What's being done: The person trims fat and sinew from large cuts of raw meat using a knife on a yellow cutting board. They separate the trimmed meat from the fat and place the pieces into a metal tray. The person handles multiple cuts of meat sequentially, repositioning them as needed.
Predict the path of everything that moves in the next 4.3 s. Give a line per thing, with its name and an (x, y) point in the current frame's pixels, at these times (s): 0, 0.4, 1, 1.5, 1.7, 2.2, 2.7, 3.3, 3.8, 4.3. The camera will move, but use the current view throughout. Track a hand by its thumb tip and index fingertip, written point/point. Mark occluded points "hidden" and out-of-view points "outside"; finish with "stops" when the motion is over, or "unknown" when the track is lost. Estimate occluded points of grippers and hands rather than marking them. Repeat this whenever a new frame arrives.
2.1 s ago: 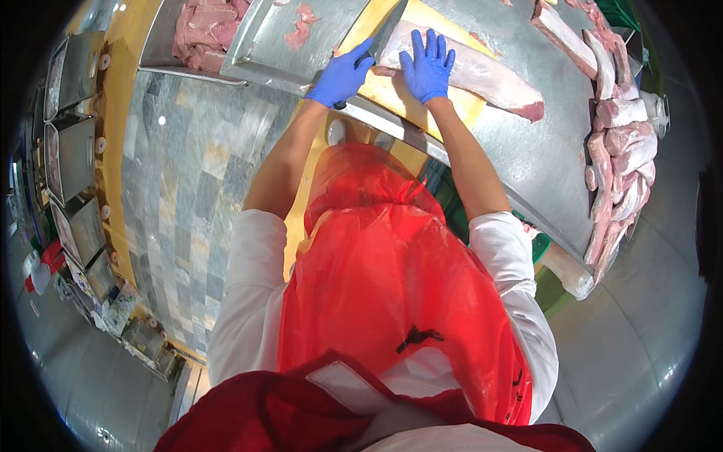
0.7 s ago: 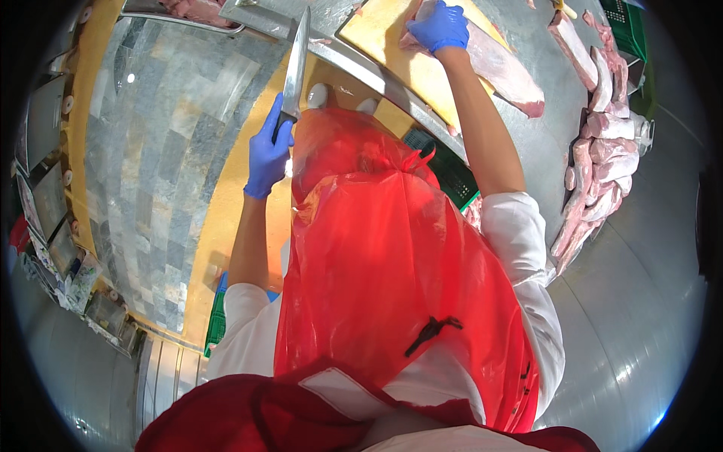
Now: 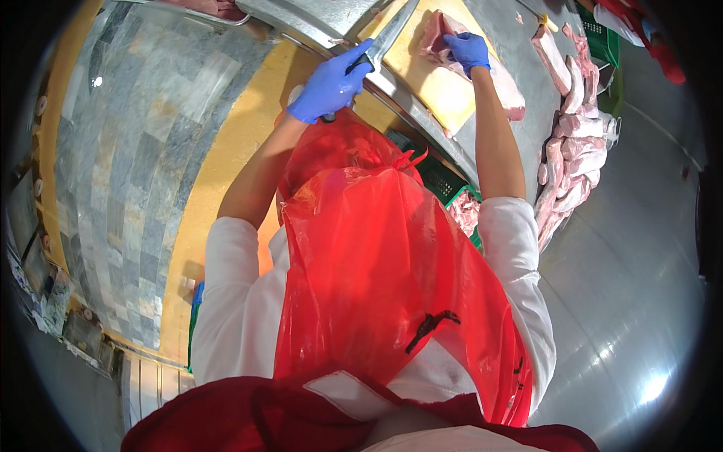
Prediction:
black-handled knife: (381, 47) (420, 36) (424, 47) (428, 59) (429, 67) (422, 56) (440, 68) (450, 95) (447, 82) (381, 99)
left hand: (370, 68)/(369, 45) (414, 51)/(412, 31) (420, 65)/(420, 40) (422, 82)/(420, 56) (424, 88)/(421, 61) (417, 73)/(413, 47) (433, 90)/(431, 65) (443, 121)/(438, 94) (437, 107)/(434, 81) (366, 134)/(364, 106)
right hand: (443, 36)/(448, 44) (441, 37)/(441, 44) (434, 32)/(431, 42) (437, 31)/(435, 41) (446, 31)/(441, 38) (465, 40)/(461, 39) (461, 38)/(455, 35) (470, 31)/(467, 36) (443, 17)/(451, 10) (441, 8)/(452, 1)

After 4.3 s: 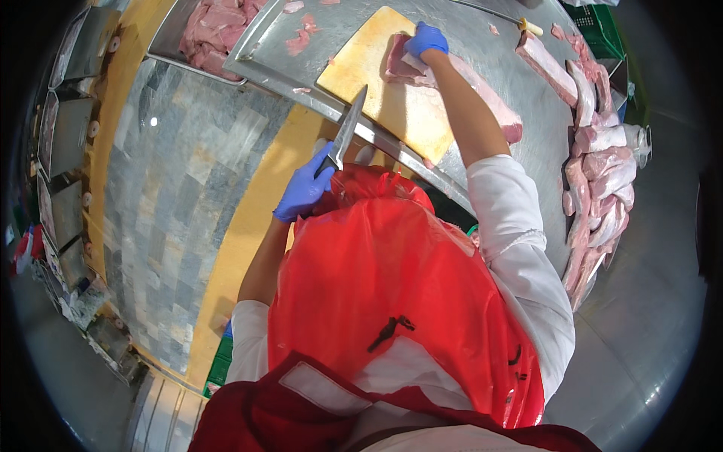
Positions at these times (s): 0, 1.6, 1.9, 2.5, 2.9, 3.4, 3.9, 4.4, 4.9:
black-handled knife: (345, 136) (396, 98) (404, 129) (438, 178) (422, 176) (384, 134) (397, 137) (403, 134) (414, 161)
long pork loin: (463, 81) (436, 107) (433, 108) (447, 112) (447, 112) (447, 112) (452, 106) stops
broad flap of fat and meat: hidden (427, 84) (446, 93) (491, 112) (561, 241) (472, 266) stops
left hand: (332, 169)/(332, 145) (390, 119)/(391, 96) (392, 148)/(395, 119) (425, 203)/(427, 176) (408, 199)/(413, 174) (381, 159)/(379, 135) (397, 158)/(391, 133) (405, 161)/(394, 137) (419, 180)/(408, 155)
right hand: (407, 41)/(419, 32) (434, 83)/(430, 84) (451, 93)/(447, 95) (499, 109)/(495, 105) (558, 250)/(559, 246) (451, 207)/(451, 201) (427, 120)/(433, 108) stops

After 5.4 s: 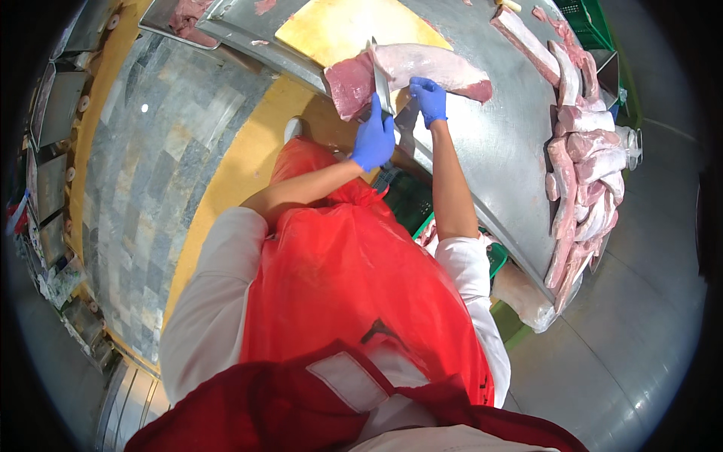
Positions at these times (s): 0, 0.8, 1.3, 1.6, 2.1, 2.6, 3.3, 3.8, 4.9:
black-handled knife: (382, 90) (407, 111) (335, 142) (268, 114) (286, 80) (314, 76) (327, 65) (303, 58) (253, 69)
long pork loin: (410, 64) (410, 63) (412, 67) (416, 74) (415, 69) (416, 69) (403, 77) (407, 79) (401, 42)
left hand: (387, 124)/(372, 97) (423, 149)/(397, 119) (318, 164)/(328, 163) (249, 142)/(267, 128) (270, 97)/(289, 88) (305, 95)/(318, 86) (316, 87)/(323, 79) (298, 82)/(303, 71) (258, 94)/(256, 80)
right hand: (410, 86)/(411, 79) (467, 76)/(467, 69) (373, 57)/(382, 47) (383, 59)/(388, 54) (384, 71)/(386, 62) (382, 60)/(389, 63) (459, 68)/(485, 102) (450, 50)/(481, 60) (361, 51)/(364, 13)

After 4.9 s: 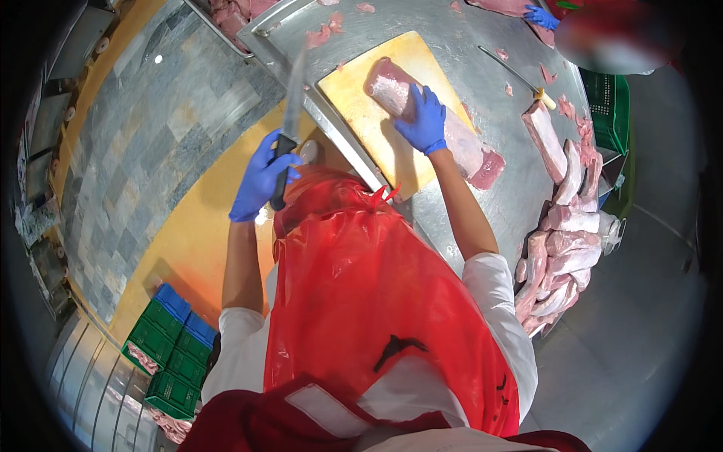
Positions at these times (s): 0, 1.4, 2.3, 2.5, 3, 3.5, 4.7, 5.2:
black-handled knife: (289, 122) (302, 134) (359, 110) (362, 111) (362, 114) (375, 114) (396, 130) (408, 123)
long pork loin: (435, 124) (435, 128) (453, 131) (454, 131) (461, 134) (467, 131) (430, 130) (430, 130)
strip of fat and sinew: hidden hidden hidden hidden hidden hidden (423, 124) (436, 133)
left hand: (289, 154)/(289, 132) (279, 150)/(279, 153) (354, 118)/(349, 118) (360, 118)/(352, 117) (362, 119)/(356, 108) (378, 122)/(366, 119) (387, 153)/(378, 150) (398, 146)/(390, 146)
right hand: (395, 121)/(412, 82) (396, 119)/(410, 105) (392, 98)/(395, 93) (392, 95)/(397, 93) (395, 88)/(397, 93) (415, 86)/(411, 91) (436, 125)/(429, 126) (456, 145)/(449, 143)

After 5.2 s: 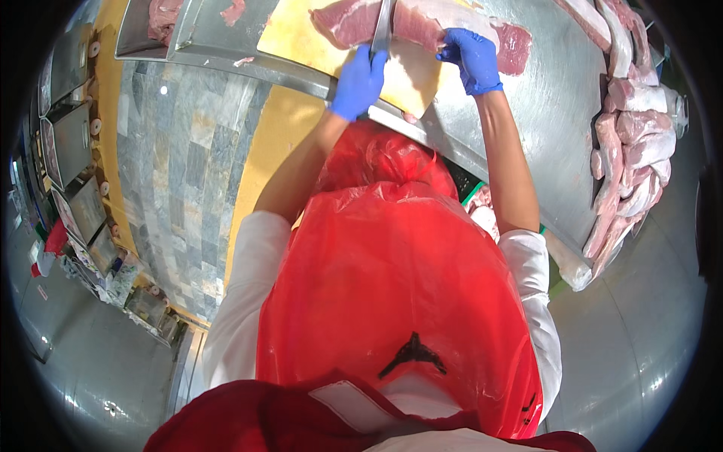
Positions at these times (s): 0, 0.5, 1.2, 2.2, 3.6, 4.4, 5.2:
black-handled knife: (382, 32) (395, 57) (418, 29) (449, 124) (424, 46) (406, 110) (443, 40)
long pork loin: (425, 23) (425, 23) (425, 23) (425, 23) (437, 31) stops
strip of fat and sinew: (418, 28) (442, 47) (472, 35) (547, 69) hidden hidden hidden
left hand: (382, 61)/(377, 64) (393, 80)/(384, 80) (421, 47)/(409, 55) (434, 138)/(422, 134) (429, 68)/(421, 75) (394, 140)/(389, 143) (440, 60)/(427, 65)
right hand: (450, 32)/(440, 33) (470, 55)/(462, 54) (507, 35)/(498, 32) (593, 86)/(588, 80) (464, 55)/(477, 36) (455, 43)/(471, 26) (458, 44)/(466, 52)

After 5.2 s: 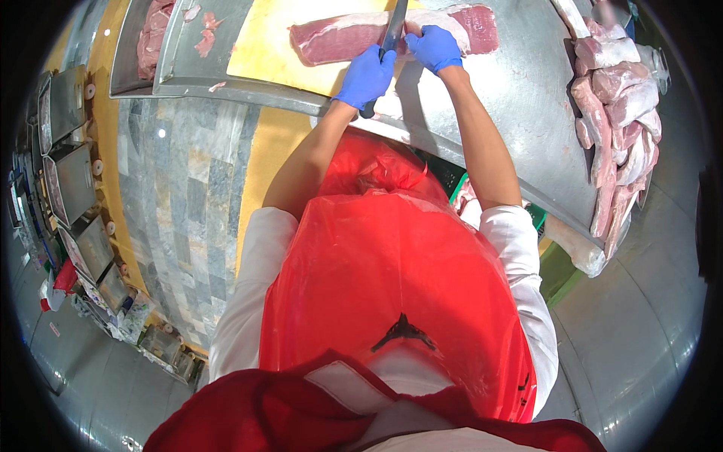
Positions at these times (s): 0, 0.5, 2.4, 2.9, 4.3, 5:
black-handled knife: (392, 36) (400, 57) (481, 95) (490, 143) (336, 48) (210, 135)
long pork loin: (393, 34) (396, 35) (442, 58) (442, 58) (442, 58) (407, 36)
strip of fat and sinew: (413, 28) (420, 31) (526, 77) (550, 105) hidden hidden
left hand: (392, 54)/(383, 63) (403, 79)/(389, 85) (482, 119)/(470, 118) (479, 153)/(464, 156) (334, 76)/(334, 86) (234, 150)/(242, 150)
right hand: (407, 36)/(420, 44) (411, 37)/(424, 49) (541, 79)/(533, 87) (573, 119)/(562, 120) (468, 137)/(486, 123) (399, 37)/(398, 1)

